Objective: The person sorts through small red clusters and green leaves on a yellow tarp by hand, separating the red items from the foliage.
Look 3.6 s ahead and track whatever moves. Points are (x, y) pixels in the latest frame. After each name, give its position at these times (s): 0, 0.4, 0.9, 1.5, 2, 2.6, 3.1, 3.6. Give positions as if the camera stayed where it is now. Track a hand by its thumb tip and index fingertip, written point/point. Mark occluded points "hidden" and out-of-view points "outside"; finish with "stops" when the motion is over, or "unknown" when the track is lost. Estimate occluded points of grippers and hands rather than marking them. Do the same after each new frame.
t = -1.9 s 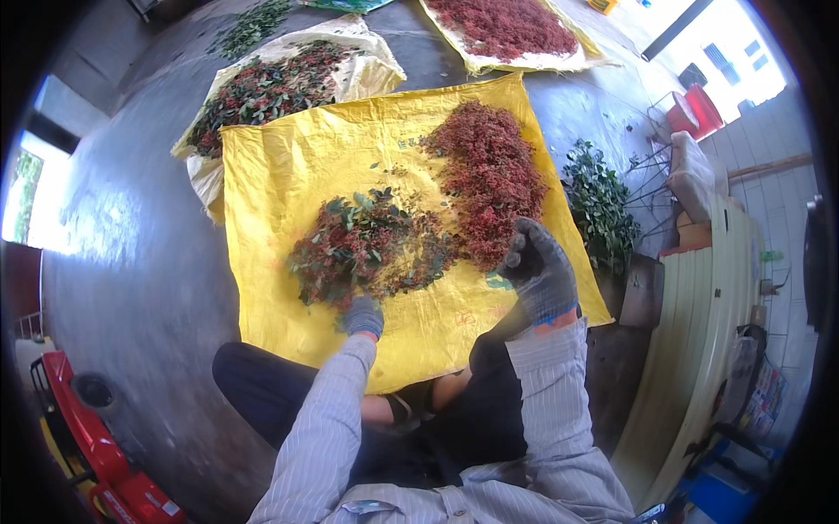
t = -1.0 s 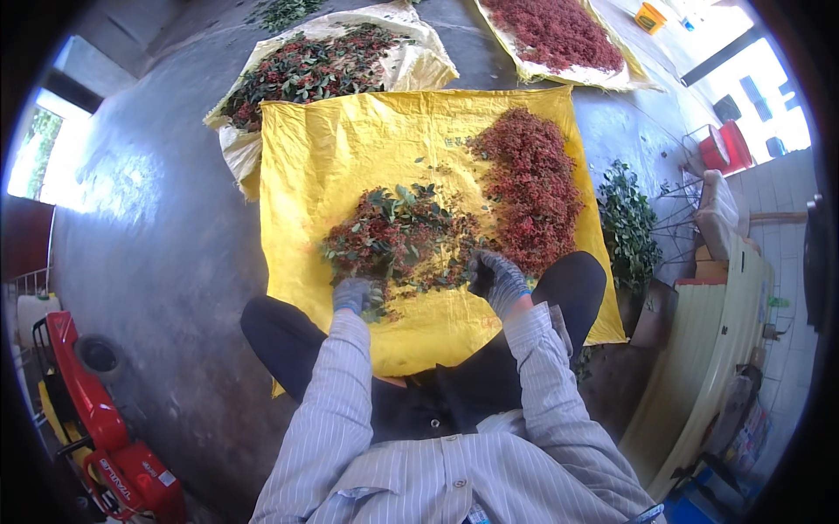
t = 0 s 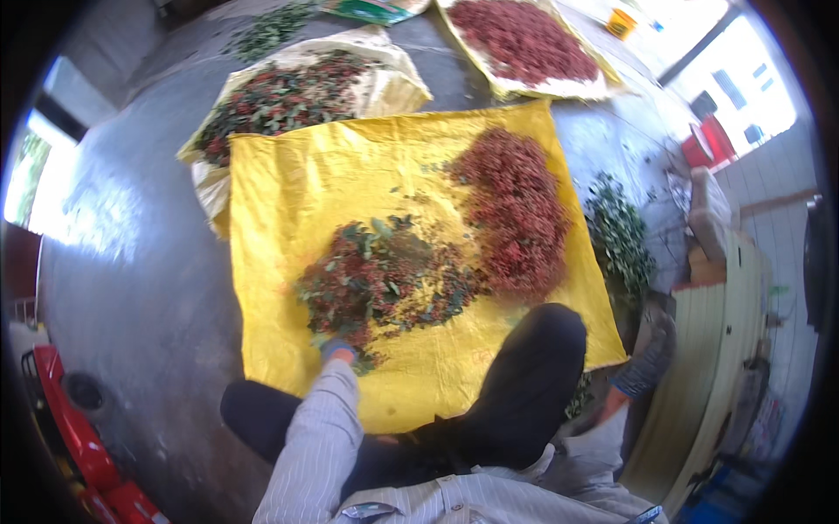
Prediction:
left hand: (349, 352)/(343, 349) (329, 307)/(328, 306) (407, 279)/(408, 266) (506, 243)/(506, 222) (396, 233)/(396, 227) (400, 265)/(404, 258) (409, 264)/(411, 256) (404, 244)/(403, 239)
right hand: (651, 334)/(659, 322) (553, 427)/(553, 425) (526, 432)/(525, 429) (533, 416)/(532, 413) (560, 421)/(560, 419) (545, 262)/(546, 255) (420, 229)/(416, 226) (448, 255)/(450, 250)

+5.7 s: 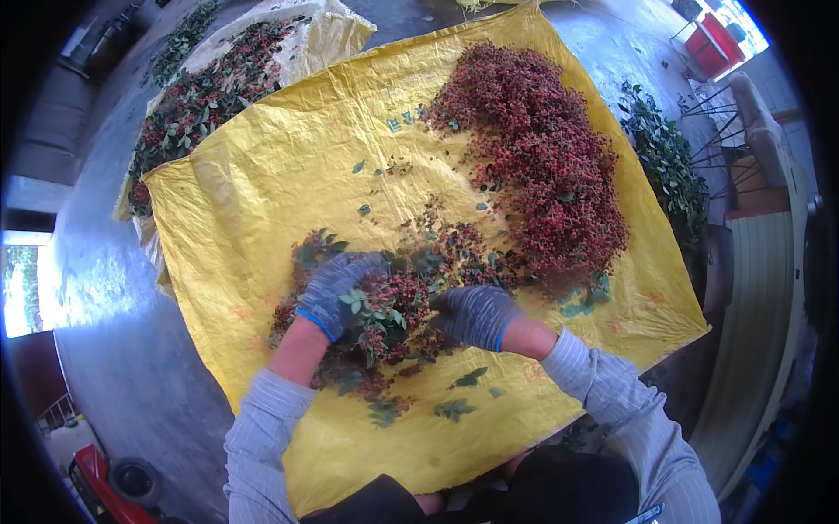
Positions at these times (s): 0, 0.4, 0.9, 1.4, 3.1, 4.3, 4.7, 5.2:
red berry cluster with leaves: (391, 299) (398, 283) (403, 293) (399, 285) (398, 336) (411, 315) (416, 317) (445, 241)
left hand: (364, 288)/(377, 262) (395, 263)/(399, 266) (395, 267)/(398, 263) (385, 272)/(398, 258) (413, 315)/(419, 307) (413, 297)/(414, 285) (427, 303)/(429, 288) (437, 226)/(440, 212)
right hand: (433, 326)/(437, 311) (401, 310)/(400, 280) (413, 317)/(410, 277) (440, 272)/(437, 270) (431, 294)/(431, 281) (439, 291)/(441, 289) (453, 280)/(454, 292) (457, 357)/(456, 353)

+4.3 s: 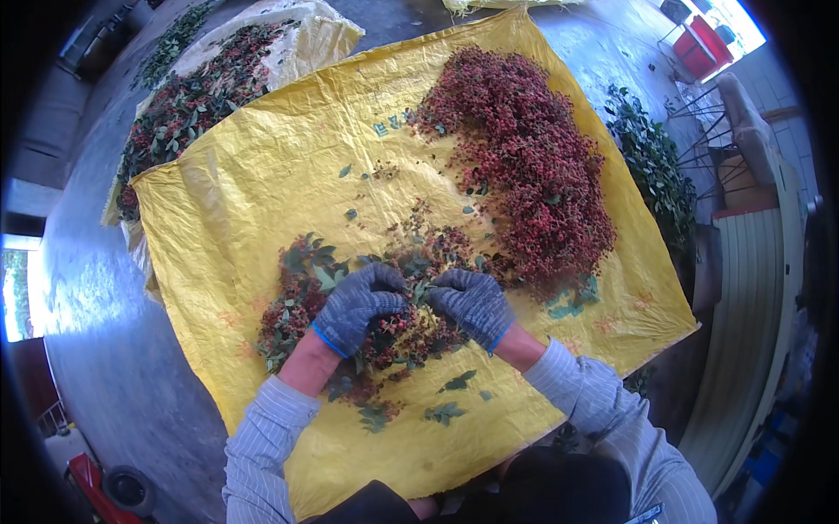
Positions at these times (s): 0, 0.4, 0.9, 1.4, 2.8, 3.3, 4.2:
red berry cluster with leaves: (401, 318) (406, 321) (434, 245) hidden hidden hidden hidden
handful of green leaves: hidden hidden hidden hidden (431, 351) (375, 348) (485, 406)
left hand: (403, 301)/(403, 289) (417, 307)/(419, 292) (427, 230)/(429, 215) (422, 302)/(418, 294) (438, 356)/(438, 354) (383, 357)/(385, 347) (477, 397)/(486, 386)
right hand: (429, 295)/(430, 292) (443, 284)/(443, 295) (447, 360)/(446, 357) (470, 319)/(478, 313) (472, 346)/(480, 334) (460, 340)/(462, 330) (493, 405)/(483, 388)

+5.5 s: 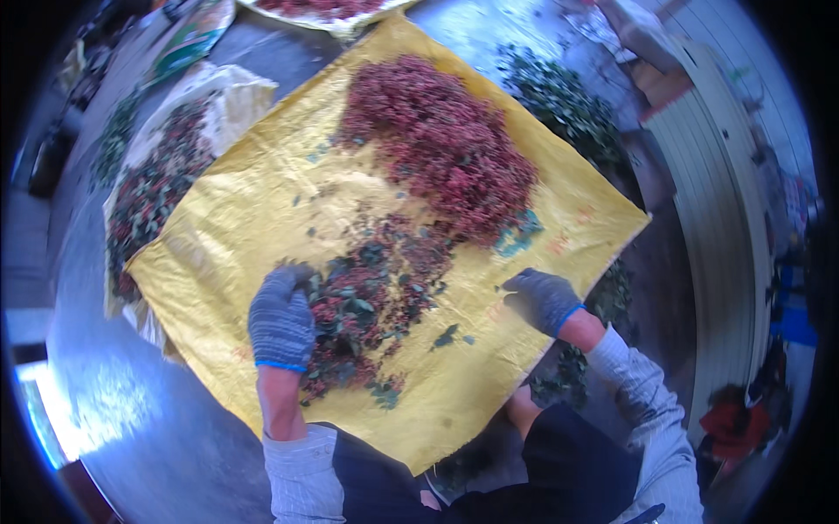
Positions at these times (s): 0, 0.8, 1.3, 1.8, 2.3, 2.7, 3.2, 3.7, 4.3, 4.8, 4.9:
bunch of green leaves: hidden hidden (410, 271) (429, 285) (425, 282) (440, 274) (440, 273) (440, 284) (471, 284) (450, 308) (450, 308)
left hand: (301, 287)/(310, 277) (283, 306)/(279, 303) (330, 294)/(322, 290) (422, 313)/(413, 288) (399, 307)/(401, 294) (401, 305)/(399, 289) (440, 315)/(430, 283) (423, 309)/(421, 294) (413, 287)/(415, 290) (419, 293)/(415, 283) (419, 295)/(413, 284)
right hand: (511, 301)/(510, 290) (348, 263)/(356, 252) (405, 256)/(401, 262) (442, 273)/(432, 275) (446, 287)/(443, 296) (444, 279)/(446, 291) (451, 269)/(450, 282) (442, 296)/(444, 310) (473, 285)/(471, 293) (440, 318)/(429, 317) (438, 316)/(431, 314)

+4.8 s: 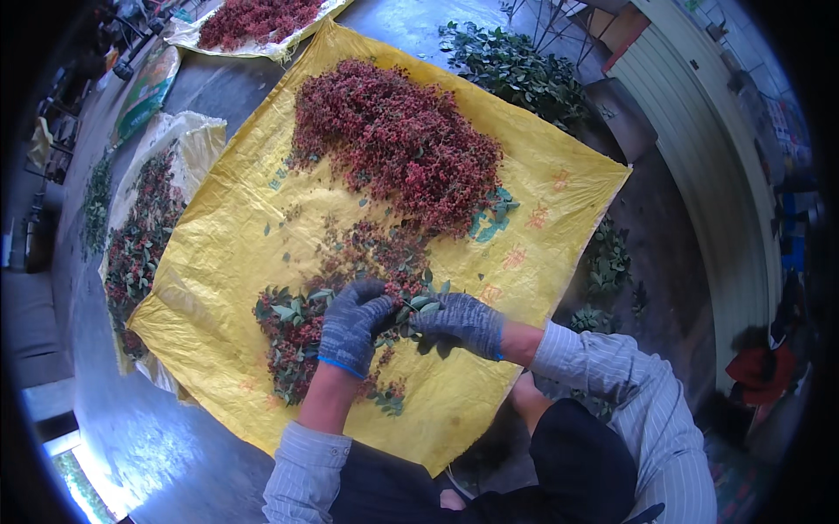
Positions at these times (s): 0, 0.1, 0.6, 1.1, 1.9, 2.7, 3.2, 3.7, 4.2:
bunch of green leaves: (426, 309) (427, 308) (430, 305) (424, 314) (454, 298) (455, 304) (489, 313) hidden hidden
left hand: (392, 299)/(387, 289) (392, 300)/(386, 291) (395, 318)/(389, 308) (402, 327)/(400, 313) (399, 343)/(392, 325) (460, 327)/(446, 303) (427, 336)/(428, 324) (420, 344)/(412, 340) (402, 342)/(397, 339)
right hand: (414, 322)/(405, 322) (414, 319)/(410, 318) (420, 301)/(421, 301) (421, 327)/(415, 320) (462, 292)/(459, 305) (462, 302)/(452, 317) (482, 302)/(478, 311) (616, 265)/(618, 251) (454, 302)/(451, 293)

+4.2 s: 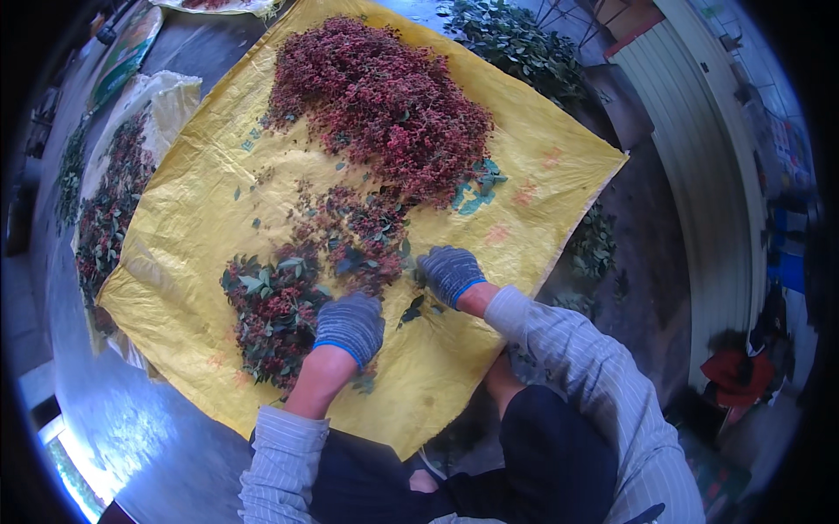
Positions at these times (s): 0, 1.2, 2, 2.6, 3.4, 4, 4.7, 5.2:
leafy sprig with red berries: (422, 275) (441, 318) (453, 302) (441, 305) (439, 310) (437, 309) hidden hidden
left hand: (378, 319)/(372, 314) (409, 317)/(400, 308) (425, 312)/(412, 283) (435, 323)/(430, 292) (429, 312)/(426, 303) (424, 312)/(430, 315) (388, 312)/(387, 300) (384, 302)/(378, 294)
right hand: (433, 277)/(431, 267) (444, 311)/(437, 316) (454, 292)/(448, 295) (445, 302)/(444, 301) (435, 322)/(438, 325) (442, 332)/(436, 322) (513, 316)/(518, 303) (425, 328)/(425, 320)

